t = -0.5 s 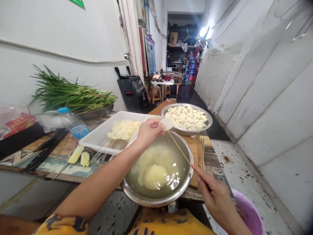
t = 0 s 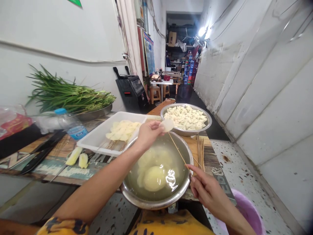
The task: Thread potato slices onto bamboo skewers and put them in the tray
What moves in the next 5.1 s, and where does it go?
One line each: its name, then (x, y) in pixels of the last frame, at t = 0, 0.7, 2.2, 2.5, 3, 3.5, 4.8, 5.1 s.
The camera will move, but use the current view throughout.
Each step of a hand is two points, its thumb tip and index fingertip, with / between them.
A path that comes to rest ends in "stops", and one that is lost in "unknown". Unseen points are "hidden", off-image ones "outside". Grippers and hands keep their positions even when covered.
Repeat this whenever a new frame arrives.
bamboo skewer: (180, 154) (181, 154) (181, 150) (181, 150) (182, 149) (182, 153) (184, 137) (183, 136)
thin potato slice: (167, 125) (169, 127) (169, 129) (169, 128) (170, 129) (172, 130) (189, 146) (190, 148)
left hand: (167, 128)/(165, 126) (168, 130)/(167, 128) (166, 132)/(165, 130) (166, 132)/(165, 130) (168, 132)/(167, 132) (170, 129)/(168, 131) (170, 155)/(166, 151) (168, 156)/(166, 151)
right hand: (192, 177)/(184, 165) (188, 163)/(181, 164) (191, 164)/(185, 167) (191, 169)/(185, 162) (189, 160)/(184, 163) (188, 165)/(182, 162) (192, 157)/(188, 159) (194, 160)/(189, 161)

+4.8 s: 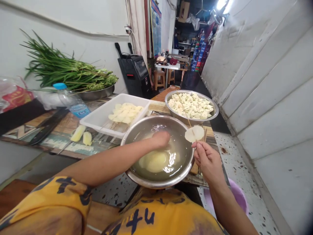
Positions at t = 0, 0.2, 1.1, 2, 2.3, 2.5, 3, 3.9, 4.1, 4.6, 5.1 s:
bamboo skewer: (190, 124) (189, 123) (182, 141) (178, 122) (177, 118) (176, 112) (181, 126) (182, 127) (182, 128) stops
thin potato slice: (195, 134) (196, 136) (191, 151) (188, 129) (186, 124) (187, 120) (193, 137) (191, 138) (192, 139) (196, 144) (195, 143)
thin potato slice: hidden hidden (167, 119) (161, 106) (155, 106) (154, 103) (165, 102) (170, 104) (170, 105) (169, 103) (169, 101)
left hand: (173, 141)/(169, 137) (170, 142)/(169, 137) (166, 118)/(164, 118) (162, 105)/(159, 105) (154, 106)/(153, 104) (151, 103)/(151, 102) (165, 103)/(164, 103) (169, 106)/(167, 106) (168, 106)/(168, 107) (167, 102)/(167, 104) (167, 101)/(167, 103)
right hand: (197, 144)/(192, 147) (199, 147)/(193, 149) (195, 161)/(190, 163) (193, 137)/(189, 138) (192, 130)/(188, 131) (193, 127)/(189, 129) (199, 145)/(192, 146) (196, 148)/(188, 148) (197, 150)/(190, 149) (202, 155)/(195, 154) (200, 154)/(194, 153)

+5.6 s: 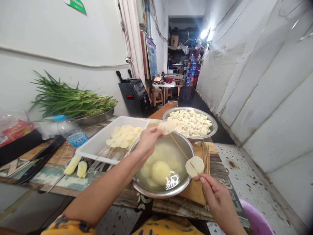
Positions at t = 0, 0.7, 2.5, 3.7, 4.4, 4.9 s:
left hand: (166, 128)/(166, 129) (166, 128)/(168, 127) (162, 126)/(162, 124) (166, 133)/(165, 135) (163, 127)/(163, 127) (162, 129)/(164, 128)

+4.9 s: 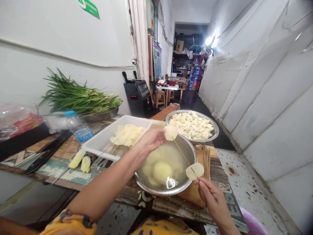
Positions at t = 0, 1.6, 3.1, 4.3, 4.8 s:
bamboo skewer: (185, 157) hidden (184, 144) (195, 151) (192, 158)
thin potato slice: (195, 171) hidden (189, 152) (201, 161) (198, 166)
thin potato slice: (171, 133) (179, 136) (179, 135) (191, 142) (186, 148)
thin potato slice: hidden hidden hidden (176, 141) (171, 136)
left hand: (166, 130)/(168, 129) (178, 134)/(181, 133) (181, 134)/(185, 135) (174, 143)/(171, 143) (171, 137)/(168, 136)

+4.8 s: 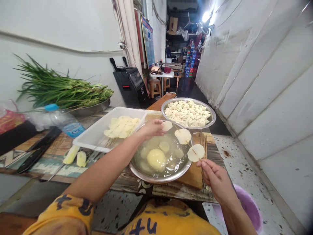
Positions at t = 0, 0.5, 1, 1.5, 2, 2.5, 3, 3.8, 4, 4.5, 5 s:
bamboo skewer: (190, 145) (186, 146) (186, 145) (185, 145) (185, 145) (184, 143) (183, 142) (184, 136) (187, 136) (189, 136) (188, 141)
thin potato slice: (196, 153) (193, 154) (192, 153) (191, 152) (190, 152) (190, 151) (190, 149) (189, 142) (191, 144) (193, 141) (192, 146)
thin potato slice: (183, 136) (180, 138) (179, 136) (178, 136) (178, 135) (178, 135) (177, 133) (179, 123) (183, 125) (186, 127) (183, 131)
thin potato slice: (167, 125) (167, 119) (168, 118) (168, 121) (168, 118) (167, 118) (170, 121) (172, 113) (176, 113) (178, 114) (176, 117)
left hand: (168, 126)/(164, 125) (165, 120)/(163, 120) (167, 120)/(167, 120) (167, 120)/(167, 122) (165, 117)/(165, 119) (163, 119)/(165, 118) (166, 121)/(167, 120) (176, 120)/(178, 120) (178, 121)/(181, 121) (179, 124)/(182, 125) (174, 115)/(173, 117)
right hand: (202, 163)/(197, 165) (199, 163)/(194, 166) (197, 163)/(192, 166) (196, 163)/(193, 166) (196, 164)/(193, 166) (197, 159)/(192, 164) (194, 161)/(190, 160) (193, 153)/(187, 157) (194, 155)/(189, 160) (198, 153)/(191, 156) (198, 156)/(193, 160)

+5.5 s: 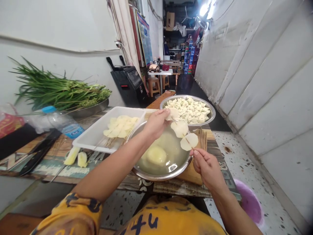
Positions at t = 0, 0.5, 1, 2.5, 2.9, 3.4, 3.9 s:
bamboo skewer: (185, 138) (188, 138) (192, 136) (189, 146) stops
thin potato slice: (189, 142) (191, 142) (196, 142) (194, 150) stops
thin potato slice: (180, 128) (182, 129) (188, 127) (184, 139) stops
thin potato slice: (173, 114) (177, 117) (183, 118) (177, 130) stops
left hand: (173, 109)/(174, 111) (176, 114)/(178, 111) (170, 147)/(174, 136) (166, 117)/(166, 119) (165, 115)/(164, 115) (166, 115)/(165, 117) (166, 116)/(167, 116)
right hand: (195, 151)/(190, 156) (196, 152)/(191, 156) (201, 152)/(197, 154) (199, 160)/(196, 164) stops

